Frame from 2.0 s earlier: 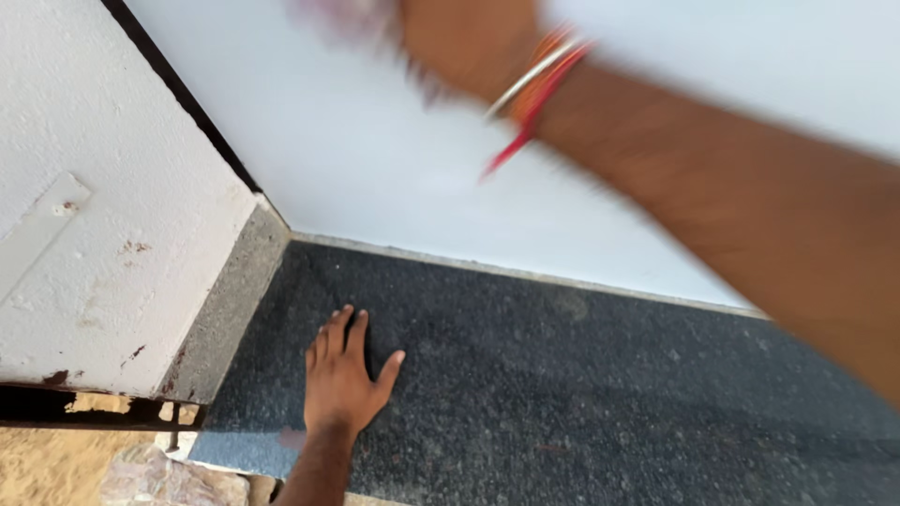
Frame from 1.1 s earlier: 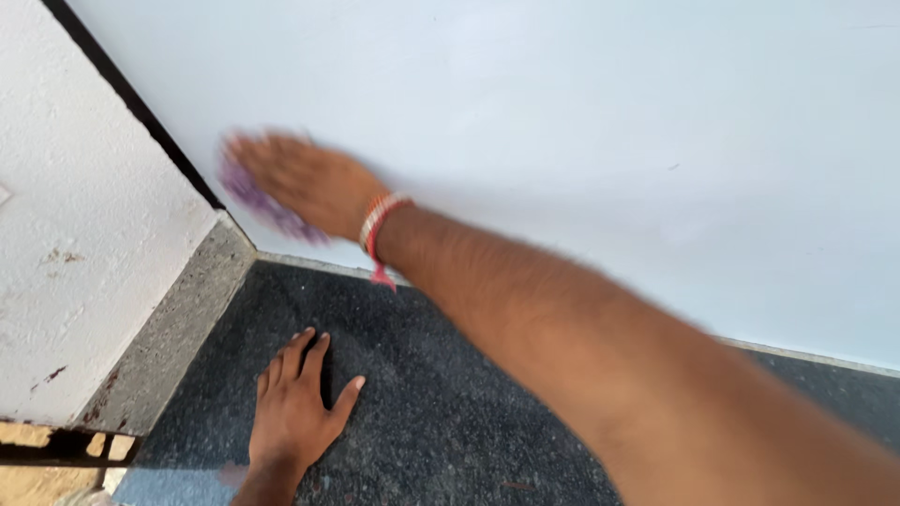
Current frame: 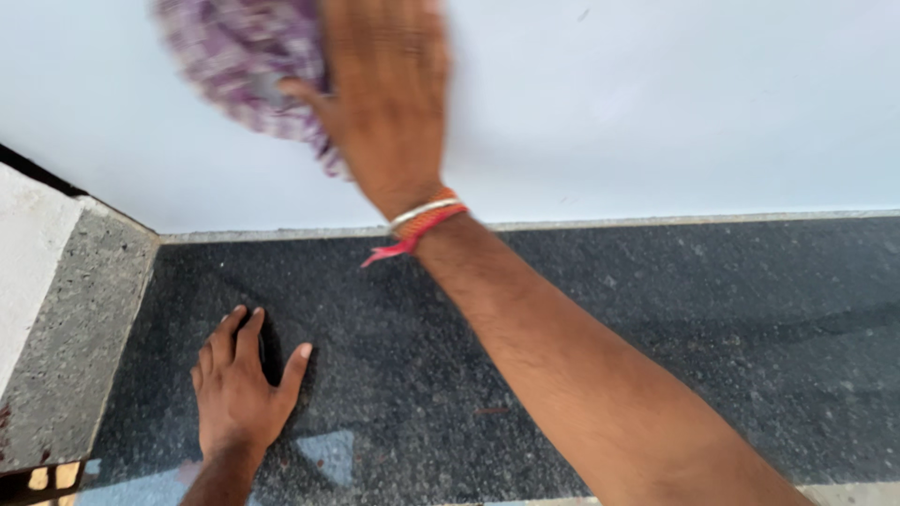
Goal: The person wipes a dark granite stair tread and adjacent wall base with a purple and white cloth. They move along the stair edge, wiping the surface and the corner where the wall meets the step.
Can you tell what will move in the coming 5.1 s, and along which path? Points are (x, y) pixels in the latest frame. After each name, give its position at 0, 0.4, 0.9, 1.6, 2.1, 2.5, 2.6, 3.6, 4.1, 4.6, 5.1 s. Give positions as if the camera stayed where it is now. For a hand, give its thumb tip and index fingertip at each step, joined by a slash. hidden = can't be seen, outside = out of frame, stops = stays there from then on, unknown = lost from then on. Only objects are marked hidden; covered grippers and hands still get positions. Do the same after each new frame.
purple and white checked cloth: (260, 63) (333, 156) (273, 285) (312, 327) (320, 311) (232, 315) (270, 313) (277, 344) (255, 286) (217, 287) (131, 364)
left hand: (303, 347)/(254, 311) (303, 351)/(254, 312) (303, 354)/(256, 318) (303, 352)/(235, 308) (329, 273)/(276, 248) (242, 273)/(173, 250) (291, 277)/(227, 248) (309, 332)/(279, 281) (272, 252)/(209, 236) (219, 255)/(172, 231) (137, 409)/(116, 408)
right hand: (294, 102)/outside (340, 162)/(331, 116) (292, 296)/(243, 252) (403, 287)/(453, 247) (395, 288)/(447, 244) (388, 285)/(438, 240) (388, 288)/(438, 243) (345, 375)/(321, 316) (347, 377)/(324, 318) (341, 377)/(317, 316) (338, 383)/(315, 320)

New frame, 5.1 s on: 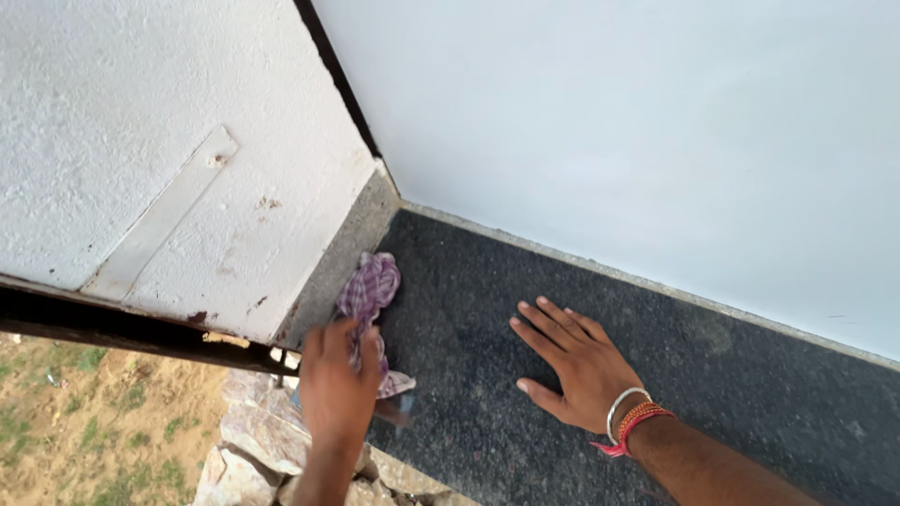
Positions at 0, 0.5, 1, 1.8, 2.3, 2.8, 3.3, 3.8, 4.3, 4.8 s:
purple and white checked cloth: (367, 302) (382, 282) (383, 285) (394, 173) (333, 312) (348, 353) (305, 410) (389, 400) (399, 293) (381, 310)
left hand: (365, 340)/(350, 333) (400, 326)/(373, 293) (393, 319)/(383, 290) (398, 199)/(395, 183) (302, 339)/(304, 324) (352, 370)/(343, 337) (321, 428)/(309, 402) (420, 407)/(413, 365) (430, 309)/(431, 281) (337, 363)/(320, 325)
right hand: (522, 383)/(516, 320) (523, 382)/(513, 319) (468, 352)/(510, 310) (465, 356)/(509, 313) (466, 361)/(507, 315) (471, 364)/(511, 320) (473, 365)/(515, 319) (475, 362)/(516, 316) (478, 361)/(518, 315) (445, 338)/(468, 299)

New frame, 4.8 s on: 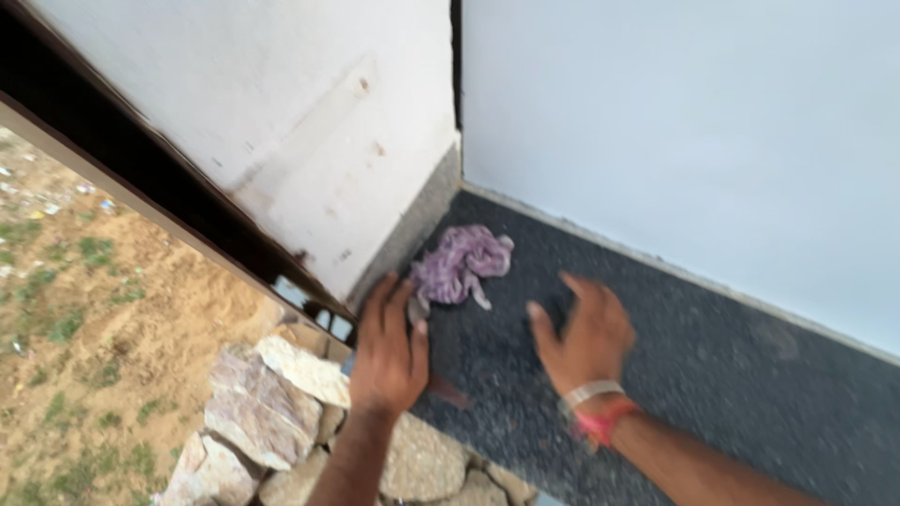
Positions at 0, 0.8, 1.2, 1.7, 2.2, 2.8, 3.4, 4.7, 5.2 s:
purple and white checked cloth: (460, 264) (464, 198) (589, 284) (502, 258) (413, 328) (453, 399) (448, 351) (641, 279) (552, 365)
left hand: (412, 310)/(398, 272) (431, 319)/(393, 265) (428, 316)/(391, 265) (414, 312)/(388, 264) (421, 322)/(381, 267) (398, 306)/(387, 279) (399, 307)/(392, 284) (390, 306)/(386, 288) (405, 314)/(392, 293)
right hand: (517, 299)/(544, 264) (456, 218)/(451, 190) (571, 294)/(578, 269) (490, 254)/(501, 236) (408, 337)/(409, 306) (432, 429)/(437, 401) (450, 363)/(446, 326) (592, 287)/(622, 249) (568, 371)/(600, 321)

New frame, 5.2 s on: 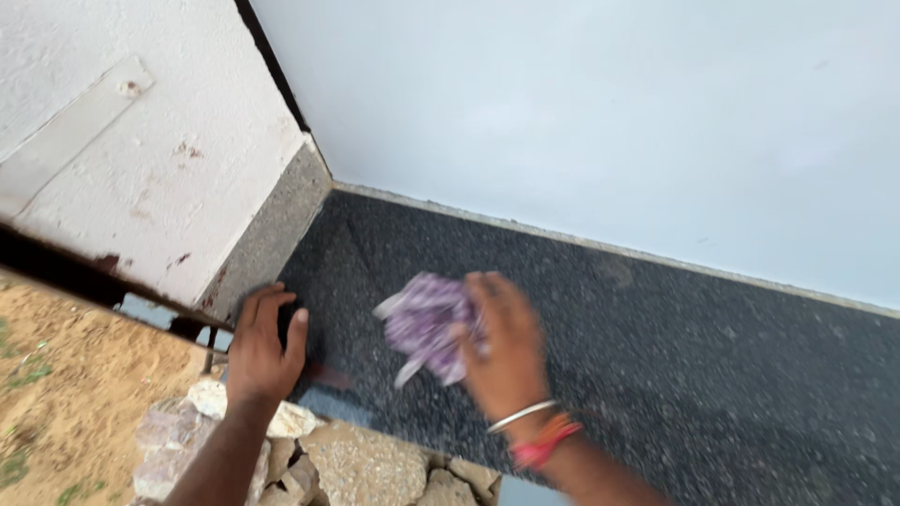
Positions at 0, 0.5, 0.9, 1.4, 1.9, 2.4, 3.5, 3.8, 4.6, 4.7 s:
purple and white checked cloth: (433, 326) (511, 323) (292, 374) (484, 398) (358, 226) (542, 287) (500, 247) (615, 298) (467, 404) (422, 385)
left hand: (300, 311)/(290, 296) (513, 328)/(501, 289) (296, 362)/(294, 320) (471, 379)/(470, 339) (362, 221)/(355, 204) (552, 308)/(555, 282) (383, 300)/(346, 261) stops
right hand: (452, 330)/(475, 280) (554, 338)/(566, 295) (550, 341)/(564, 298) (553, 347)/(568, 301) (551, 347)/(562, 299) (563, 350)/(578, 301) (465, 264)/(469, 230) (592, 300)/(602, 270) (445, 409)/(453, 363) (388, 402)/(402, 358)

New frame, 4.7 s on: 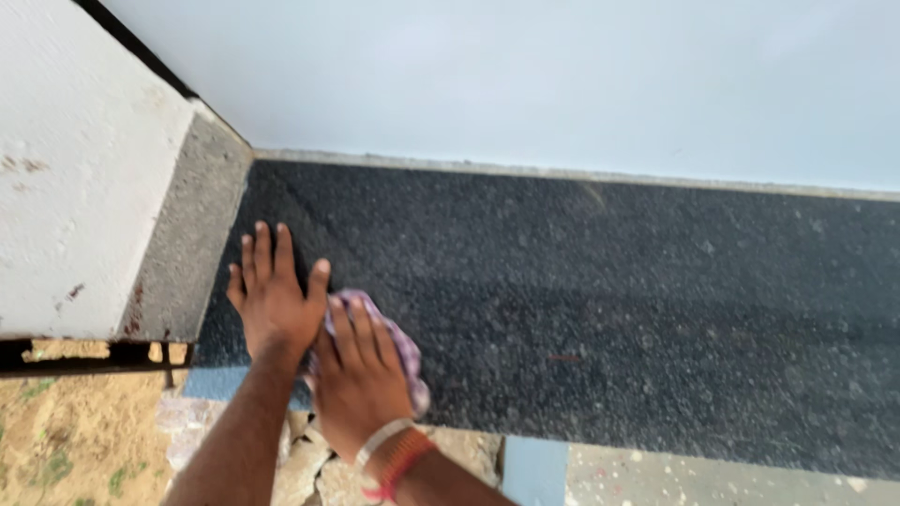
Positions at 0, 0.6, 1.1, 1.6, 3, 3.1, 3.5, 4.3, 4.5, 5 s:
purple and white checked cloth: (371, 349) (502, 343) (559, 227) (309, 224) (809, 385) (757, 376) (600, 232) (585, 212) (788, 260) (662, 335)
left hand: (324, 262)/(280, 223) (316, 265)/(280, 230) (305, 268)/(274, 234) (294, 262)/(248, 236) (447, 243)/(430, 254) (439, 240)/(423, 258) (434, 249)/(420, 268) (437, 257)/(423, 272) (437, 257)/(424, 271) (417, 229)/(399, 251)
right hand: (335, 372)/(345, 323) (483, 364)/(491, 316) (510, 227)/(530, 182) (285, 256)/(271, 211) (724, 378)/(753, 331) (659, 379)/(685, 332) (567, 243)/(573, 197) (562, 232)/(558, 174) (738, 263)/(771, 213) (625, 356)/(649, 305)

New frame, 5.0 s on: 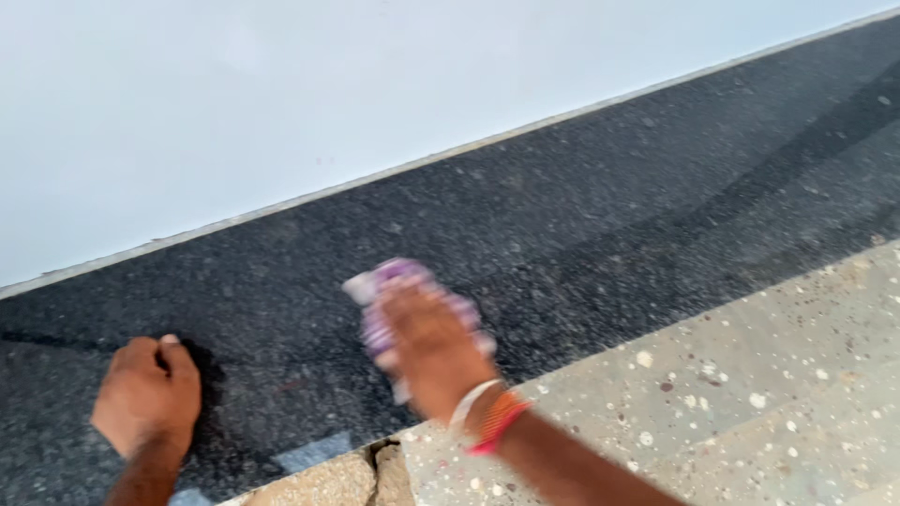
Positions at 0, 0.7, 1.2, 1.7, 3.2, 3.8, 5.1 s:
purple and white checked cloth: (412, 320) (362, 380) (569, 290) (169, 466) (412, 285) (547, 171) (447, 303)
left hand: (171, 341)/(164, 372) (282, 268)/(279, 290) (280, 296)/(283, 313) outside (311, 294)/(307, 308) (305, 303)/(301, 319) (296, 311)/(293, 330)
right hand: (392, 356)/(386, 302) (339, 432)/(312, 412) (549, 309)/(553, 268) outside/(111, 501) (398, 310)/(389, 265) (514, 194)/(525, 160) (416, 339)/(424, 282)

